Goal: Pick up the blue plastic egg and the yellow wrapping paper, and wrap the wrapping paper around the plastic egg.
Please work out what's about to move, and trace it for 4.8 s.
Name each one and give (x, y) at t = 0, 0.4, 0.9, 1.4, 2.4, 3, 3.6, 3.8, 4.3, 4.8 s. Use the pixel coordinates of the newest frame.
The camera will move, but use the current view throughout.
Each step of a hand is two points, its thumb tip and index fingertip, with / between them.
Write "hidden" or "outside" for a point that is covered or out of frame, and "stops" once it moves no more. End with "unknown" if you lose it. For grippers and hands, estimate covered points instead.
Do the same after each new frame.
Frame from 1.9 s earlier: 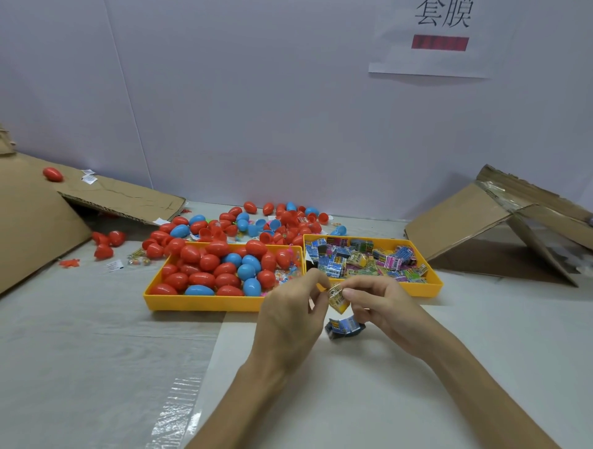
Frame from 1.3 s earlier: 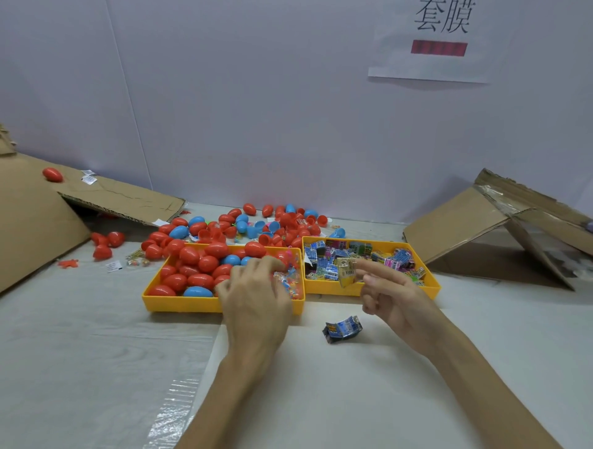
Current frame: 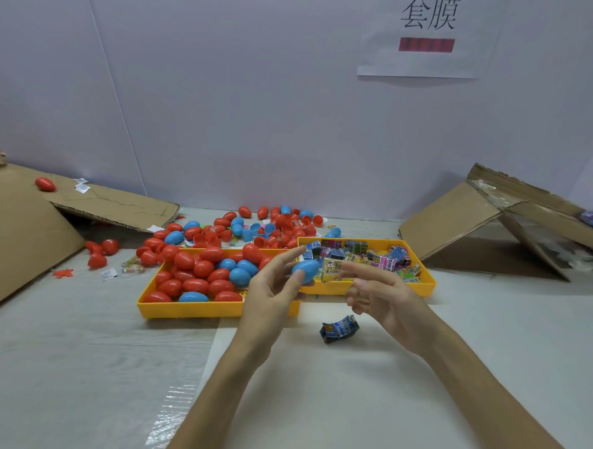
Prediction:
blue plastic egg: (305, 271) (307, 280) (308, 286) (307, 283) (317, 293) (319, 288) (321, 289) (319, 283) (323, 277) (327, 279)
yellow wrapping sleeve: (332, 269) (328, 275) (321, 282) (326, 278) (329, 292) (331, 289) (331, 288) (326, 281) (324, 271) (327, 270)
left hand: (302, 266)/(307, 244) (296, 263)/(312, 267) (296, 262)/(317, 272) (294, 260)/(315, 269) (309, 268)/(328, 278) (323, 286)/(332, 274) (325, 287)/(330, 277) (321, 282)/(324, 274) (322, 279)/(324, 261) (323, 284)/(324, 271)
right hand: (352, 281)/(334, 265) (347, 285)/(330, 269) (340, 293)/(324, 275) (347, 288)/(331, 273) (331, 292)/(333, 288) (334, 289)/(337, 287) (333, 282)/(351, 287) (328, 285)/(335, 287) (324, 290)/(335, 271) (335, 288)/(336, 271)

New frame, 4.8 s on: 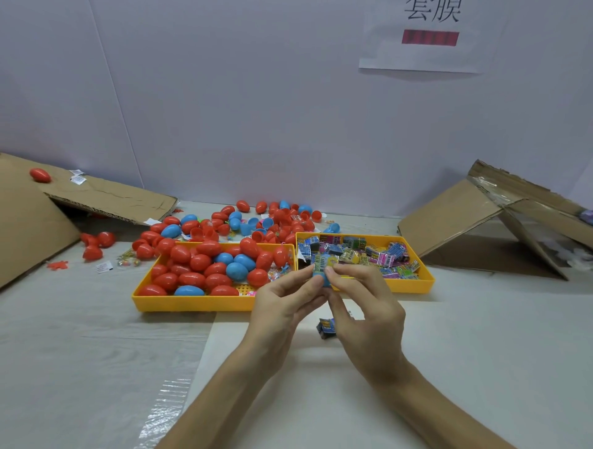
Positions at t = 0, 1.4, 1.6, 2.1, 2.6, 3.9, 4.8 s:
left hand: (321, 280)/(322, 266) (314, 264)/(342, 270) (313, 266)/(342, 268) (316, 269)/(327, 264) (312, 264)/(327, 260) (335, 286)/(331, 254) (329, 274)/(323, 246)
right hand: (333, 283)/(334, 267) (333, 280)/(334, 260) (331, 281)/(335, 260) (330, 282)/(333, 265) (328, 284)/(331, 261) (345, 276)/(347, 280) (328, 281)/(334, 259)

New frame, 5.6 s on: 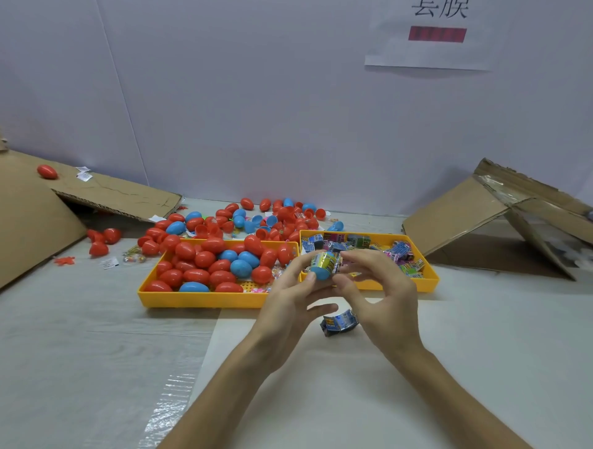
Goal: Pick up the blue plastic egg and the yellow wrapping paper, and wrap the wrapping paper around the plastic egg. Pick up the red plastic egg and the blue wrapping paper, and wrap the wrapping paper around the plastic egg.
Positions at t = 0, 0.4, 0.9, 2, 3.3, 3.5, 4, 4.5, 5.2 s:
blue plastic egg: (323, 268) (329, 270) (329, 270) (388, 242) hidden hidden hidden hidden hidden
yellow wrapping sleeve: (326, 263) (327, 264) (328, 264) (389, 243) hidden hidden hidden hidden hidden
blue wrapping sleeve: (339, 321) (339, 321) (339, 321) (339, 321) (342, 320) (345, 319) (354, 315) (353, 303) (336, 296)
left hand: (320, 270)/(329, 251) (330, 272)/(330, 252) (331, 272)/(332, 256) (340, 323)/(352, 308) (340, 325)/(346, 290) (340, 325)/(347, 291) (340, 325)/(345, 292) (343, 290)/(343, 283) (329, 300)/(334, 289)
right hand: (338, 275)/(341, 254) (335, 279)/(336, 255) (337, 273)/(333, 257) (392, 242)/(382, 240) (345, 314)/(344, 307) (351, 312)/(346, 306) (362, 306)/(354, 301) (353, 298)/(339, 286) (339, 293)/(336, 268)

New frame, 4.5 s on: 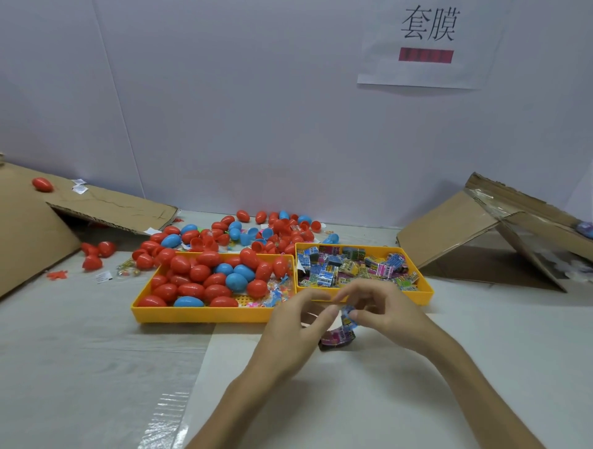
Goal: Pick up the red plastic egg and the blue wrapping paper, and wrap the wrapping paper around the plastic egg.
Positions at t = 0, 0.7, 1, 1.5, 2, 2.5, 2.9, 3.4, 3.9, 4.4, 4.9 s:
red plastic egg: (257, 289) (257, 289) (257, 289) (257, 289) (257, 289) (274, 283) (289, 277) (309, 285) stops
blue wrapping sleeve: (347, 318) (330, 311) (323, 308) (323, 303) (317, 299) (324, 291) (323, 288) (330, 282) stops
left hand: (337, 304)/(337, 297) (324, 314)/(329, 303) (315, 305)/(317, 302) (312, 302)/(318, 298) (303, 295)/(315, 289) (275, 284)/(273, 276) (297, 286)/(287, 268) (309, 295)/(307, 270) (310, 293)/(307, 267) (309, 286)/(305, 269) (311, 287)/(306, 268)
right hand: (348, 312)/(334, 300) (334, 307)/(331, 282) (329, 305)/(329, 279) (332, 305)/(329, 286) (334, 297)/(322, 275) (342, 292)/(328, 271) (344, 289)/(329, 267) (355, 283)/(337, 259) stops

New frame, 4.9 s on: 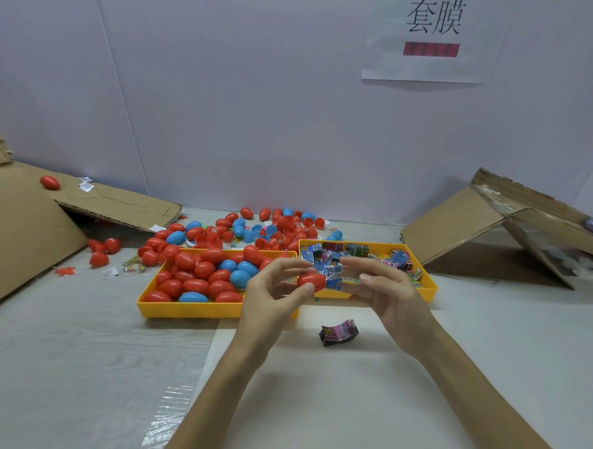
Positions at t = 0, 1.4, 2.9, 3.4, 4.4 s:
red plastic egg: (311, 281) (316, 290) stops
blue wrapping sleeve: (333, 276) (331, 286) stops
left hand: (314, 283)/(309, 264) (326, 294)/(320, 275) (329, 298)/(327, 281) stops
right hand: (360, 275)/(341, 255) (336, 288)/(335, 282) (334, 289)/(333, 283) (328, 294)/(328, 277) (333, 288)/(332, 284)

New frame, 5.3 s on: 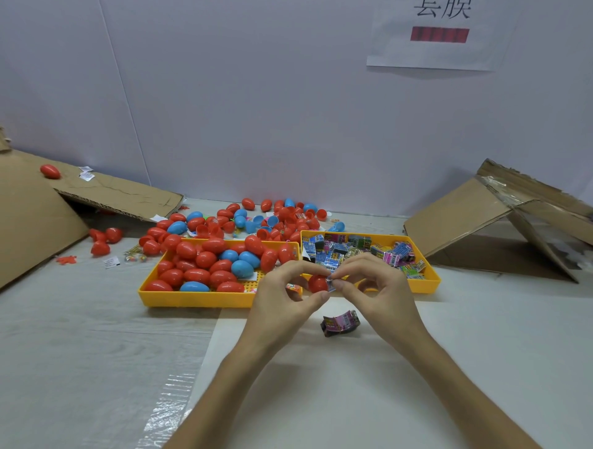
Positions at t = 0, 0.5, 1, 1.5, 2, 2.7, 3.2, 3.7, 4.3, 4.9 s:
red plastic egg: (319, 284) (316, 275) (322, 274) (325, 272) stops
blue wrapping sleeve: (331, 282) (324, 270) (325, 265) stops
left hand: (330, 290)/(331, 271) (324, 278)/(317, 261) (330, 278)/(320, 268) (315, 268)/(318, 263) (321, 270)/(325, 264) (319, 268)/(326, 263) (318, 265)/(330, 267) (317, 262)/(337, 265) (318, 265)/(336, 275) (324, 271)/(325, 266)
right hand: (332, 282)/(332, 277) (329, 282)/(335, 270) (328, 284)/(334, 267) (330, 281)/(335, 254) (336, 281)/(341, 264) (334, 282)/(340, 264) (326, 285)/(331, 259) (326, 284)/(334, 253) (331, 282)/(338, 255) (328, 283)/(333, 256)

